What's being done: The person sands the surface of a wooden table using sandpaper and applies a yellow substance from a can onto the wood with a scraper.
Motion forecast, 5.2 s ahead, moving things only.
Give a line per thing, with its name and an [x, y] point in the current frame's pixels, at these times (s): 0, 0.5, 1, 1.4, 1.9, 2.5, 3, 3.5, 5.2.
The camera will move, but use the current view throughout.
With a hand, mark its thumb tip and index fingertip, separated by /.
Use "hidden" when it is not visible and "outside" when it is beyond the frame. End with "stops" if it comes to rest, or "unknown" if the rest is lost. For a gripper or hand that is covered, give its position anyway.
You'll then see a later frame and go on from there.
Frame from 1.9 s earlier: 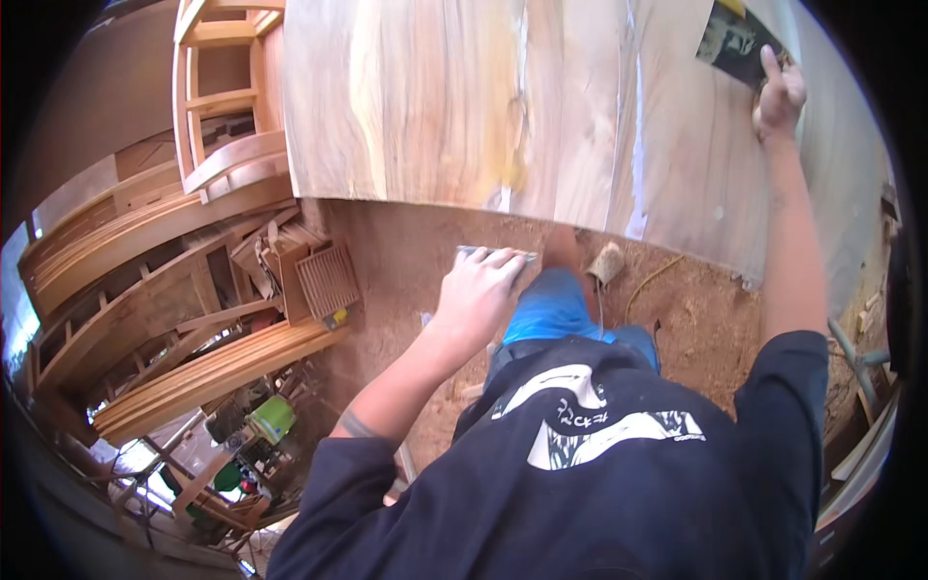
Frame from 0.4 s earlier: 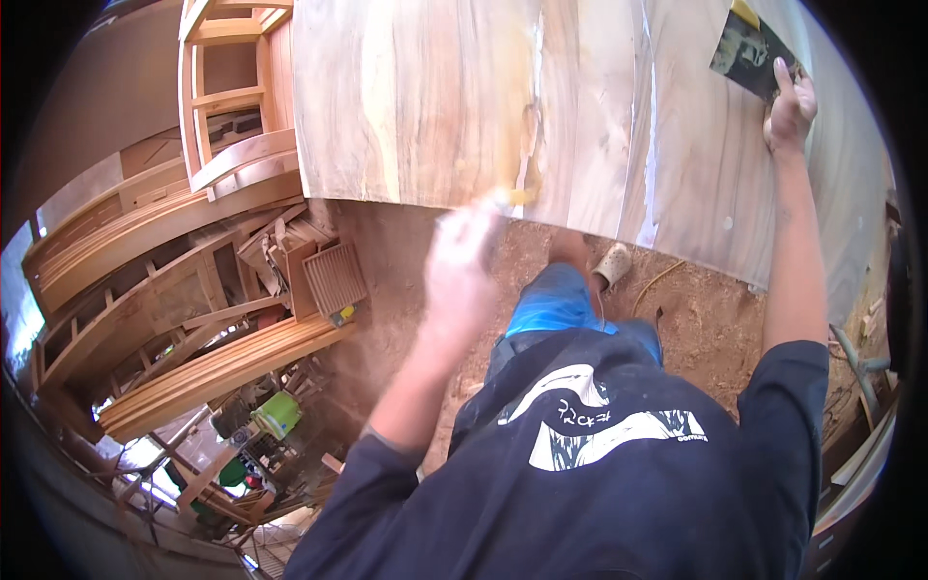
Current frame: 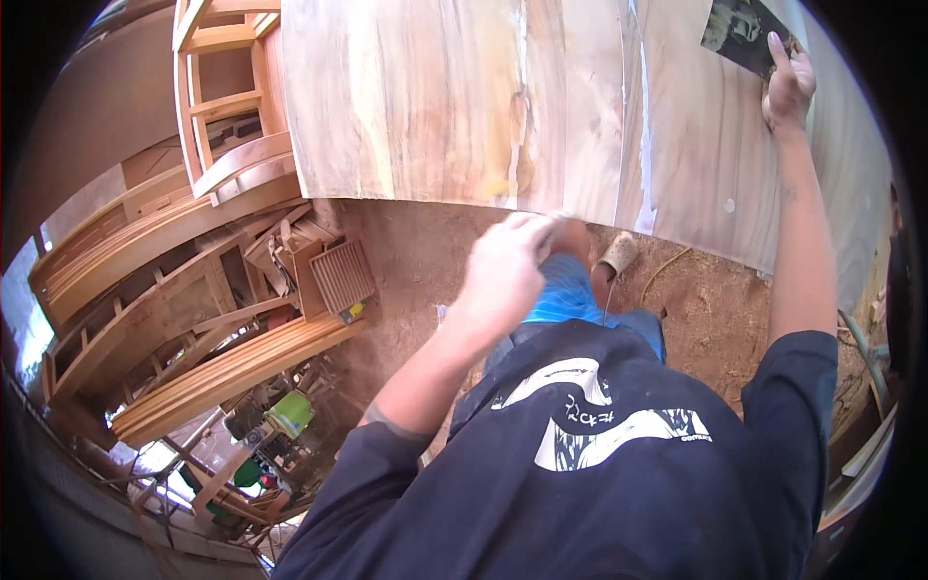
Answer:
shiny metal scraper blade: [548, 228] [451, 193] [466, 188] [412, 155] [455, 133] [477, 392] [454, 450] [412, 400] [450, 390]
dark scraper plate with a lump of yellow putty: [745, 35] [747, 32] [740, 27] [748, 24] [690, 88] [564, 307] [492, 379] [497, 366] [526, 364]
left hand: [522, 251]/[554, 216] [450, 223]/[462, 179] [457, 209]/[474, 170] [415, 170]/[425, 135] [451, 151]/[444, 100] [477, 406]/[470, 391] [442, 456]/[446, 444] [413, 407]/[407, 398] [449, 407]/[476, 386]
right hand: [773, 32]/[774, 26] [774, 31]/[776, 25] [764, 26]/[768, 20] [769, 28]/[775, 26] [723, 79]/[714, 60] [604, 305]/[611, 247] [510, 369]/[509, 351] [499, 353]/[494, 332] [549, 353]/[550, 324]

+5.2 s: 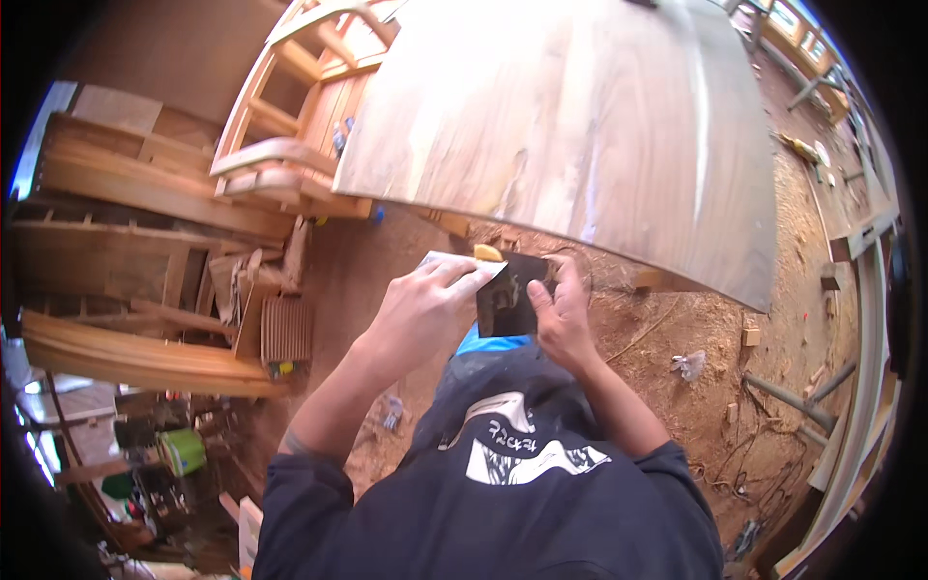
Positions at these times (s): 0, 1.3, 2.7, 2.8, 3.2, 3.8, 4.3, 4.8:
shiny metal scraper blade: [464, 271] [548, 7] [541, 49] [540, 61] outside [545, 75] [584, 5] [587, 33]
dark scraper plate with a lump of yellow putty: [512, 294] [643, 87] [647, 89] [648, 91] [646, 96] [649, 88] [678, 109] [680, 108]
left hand: [454, 295]/[487, 270] [543, 7]/[558, 10] [542, 56]/[561, 53] [536, 64]/[557, 65] outside [540, 74]/[561, 82] [588, 5]/[589, 8] [575, 19]/[594, 23]
right hand: [533, 280]/[536, 259] [657, 84]/[659, 83] [662, 86]/[663, 84] [663, 88]/[664, 86] [660, 92]/[662, 90] [665, 88]/[665, 84] [694, 109]/[695, 109] [697, 108]/[698, 106]

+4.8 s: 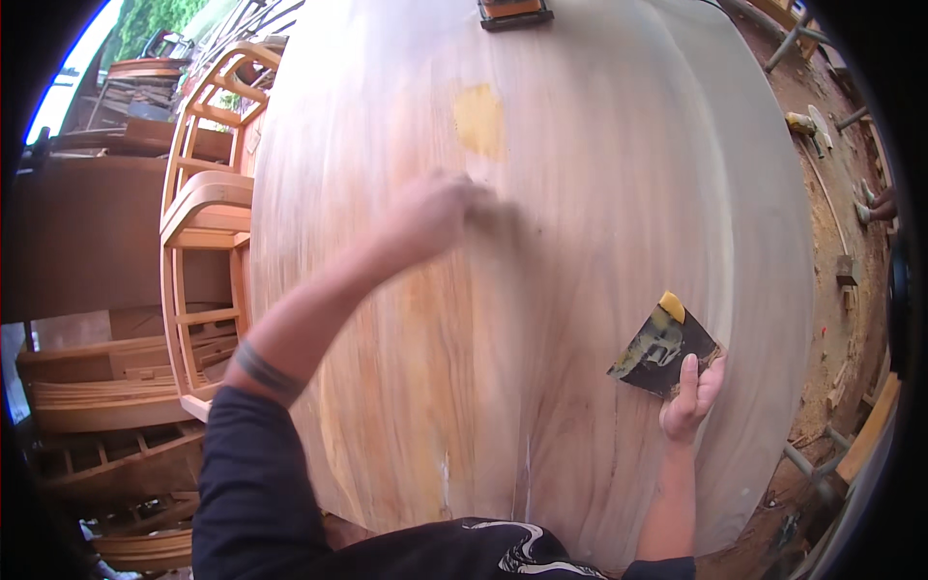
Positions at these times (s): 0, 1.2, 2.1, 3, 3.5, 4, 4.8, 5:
shiny metal scraper blade: [480, 204] [448, 109] [496, 441] [516, 224] [513, 397] [480, 549] [499, 530] [478, 563]
dark scraper plate with a lump of yellow putty: [664, 349] [653, 334] [644, 414] [647, 442] [645, 436] [646, 409] [653, 401] [655, 397]
left hand: [448, 182]/[486, 164] [450, 128]/[469, 116] [499, 458]/[519, 436] [509, 217]/[518, 211] [480, 400]/[513, 384] [486, 558]/[499, 546] [479, 537]/[496, 524] [483, 571]/[495, 561]
right hand: [693, 351]/[697, 331] [685, 336]/[684, 321] [669, 414]/[672, 395] [669, 446]/[675, 424] [670, 442]/[673, 423] [669, 414]/[673, 396] [676, 407]/[682, 394] [678, 405]/[684, 388]

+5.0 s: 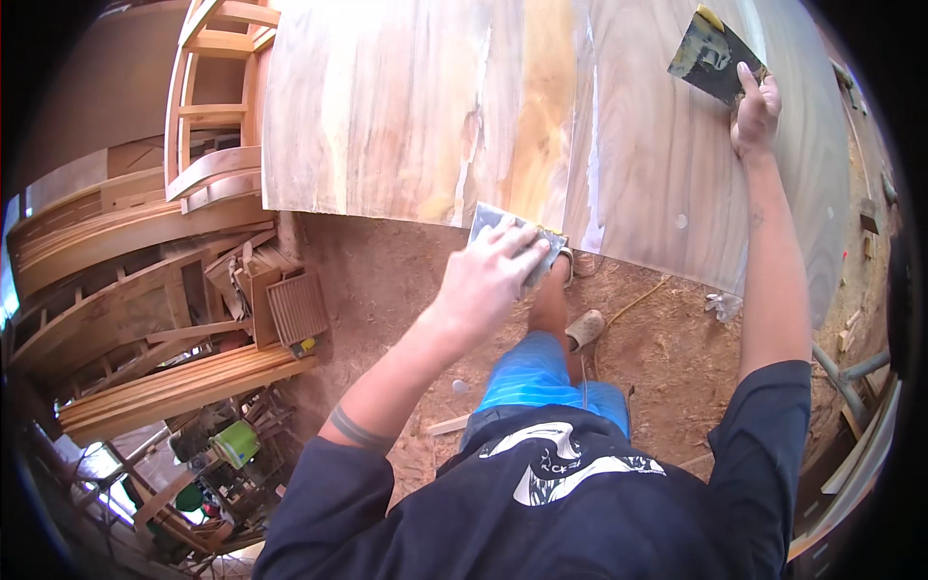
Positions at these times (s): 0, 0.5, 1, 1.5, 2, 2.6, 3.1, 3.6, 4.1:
shiny metal scraper blade: [516, 241] [518, 0] [513, 26] [533, 103] [481, 242] [509, 70] [467, 256] [527, 227] [492, 222]
dark scraper plate with a lump of yellow putty: [716, 59] [709, 66] [721, 77] [725, 71] [719, 64] [720, 66] [724, 65] [715, 62] [662, 180]
left hand: [522, 263]/[544, 239] [502, 11]/[524, 13] [497, 28]/[527, 26] [488, 110]/[523, 103] [486, 255]/[507, 232] [482, 65]/[513, 69] [477, 286]/[495, 267] [516, 248]/[539, 210] [495, 240]/[501, 197]
right hand: [740, 61]/[741, 59] [736, 67]/[735, 56] [745, 78]/[742, 66] [745, 71]/[745, 62] [743, 65]/[742, 56] [747, 70]/[747, 61] [747, 67]/[747, 60] [740, 62]/[741, 57] [700, 172]/[693, 149]

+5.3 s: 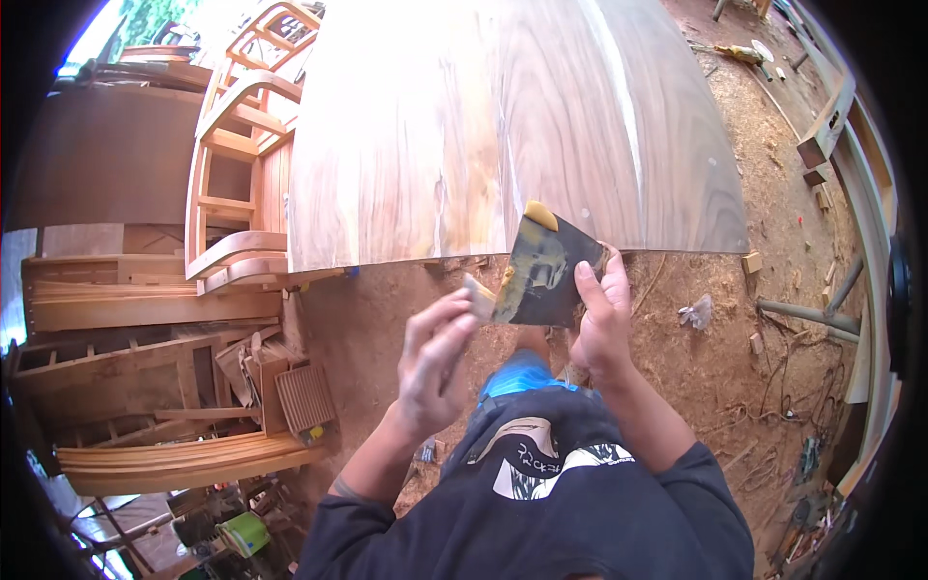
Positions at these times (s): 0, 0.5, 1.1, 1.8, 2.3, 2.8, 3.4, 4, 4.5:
shiny metal scraper blade: [477, 299] [467, 275] [444, 198] [437, 159] [431, 123] [451, 244] [470, 322] [445, 289] [512, 292]
dark scraper plate with a lump of yellow putty: [550, 270] [548, 247] [603, 186] [596, 184] [592, 183] [597, 179] stops
left hand: [465, 338]/[472, 306] [465, 303]/[498, 277] [443, 210]/[470, 185] [423, 160]/[450, 154] [422, 134]/[446, 123] [446, 255]/[471, 243] [454, 322]/[474, 304] [459, 309]/[462, 277] [498, 307]/[507, 284]
right hand: [578, 261]/[579, 235] [569, 235]/[571, 217] [622, 178]/[623, 166] [619, 177]/[619, 165] [615, 175]/[615, 164] stops

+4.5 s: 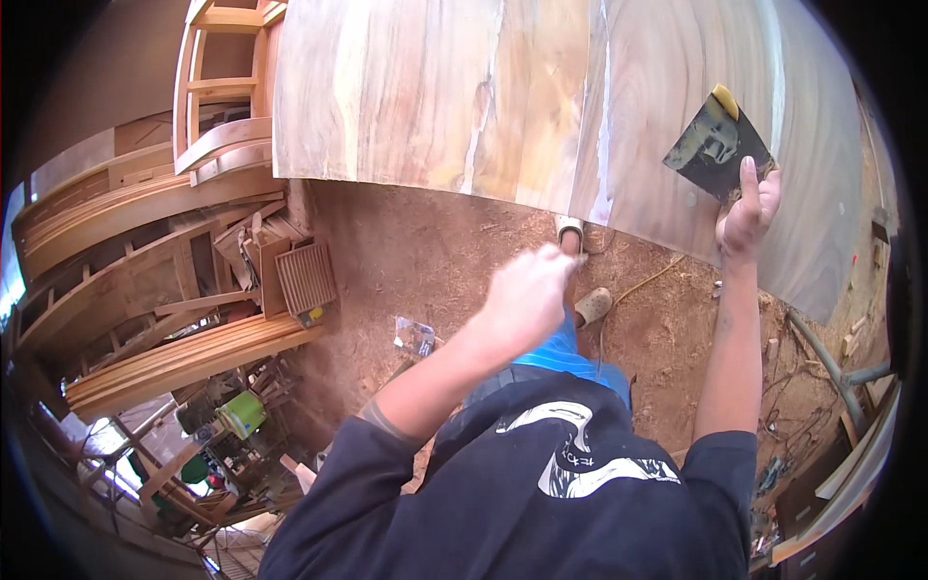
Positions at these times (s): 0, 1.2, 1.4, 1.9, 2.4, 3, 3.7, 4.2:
shiny metal scraper blade: [566, 262] [517, 196] [526, 232] [539, 227] [465, 219] [542, 171] [557, 183] [534, 200]
left hand: [542, 277]/[561, 248] [518, 214]/[539, 179] [538, 257]/[563, 219] [512, 242]/[548, 203] [465, 240]/[490, 203] [518, 189]/[555, 151] [525, 193]/[565, 179] [529, 212]/[569, 181]
right hand: [748, 156]/[749, 140] [748, 153]/[747, 141] [748, 154]/[746, 143] [747, 153]/[744, 144] [748, 157]/[746, 146] [748, 153]/[748, 144] [747, 152]/[747, 157] [745, 158]/[746, 160]

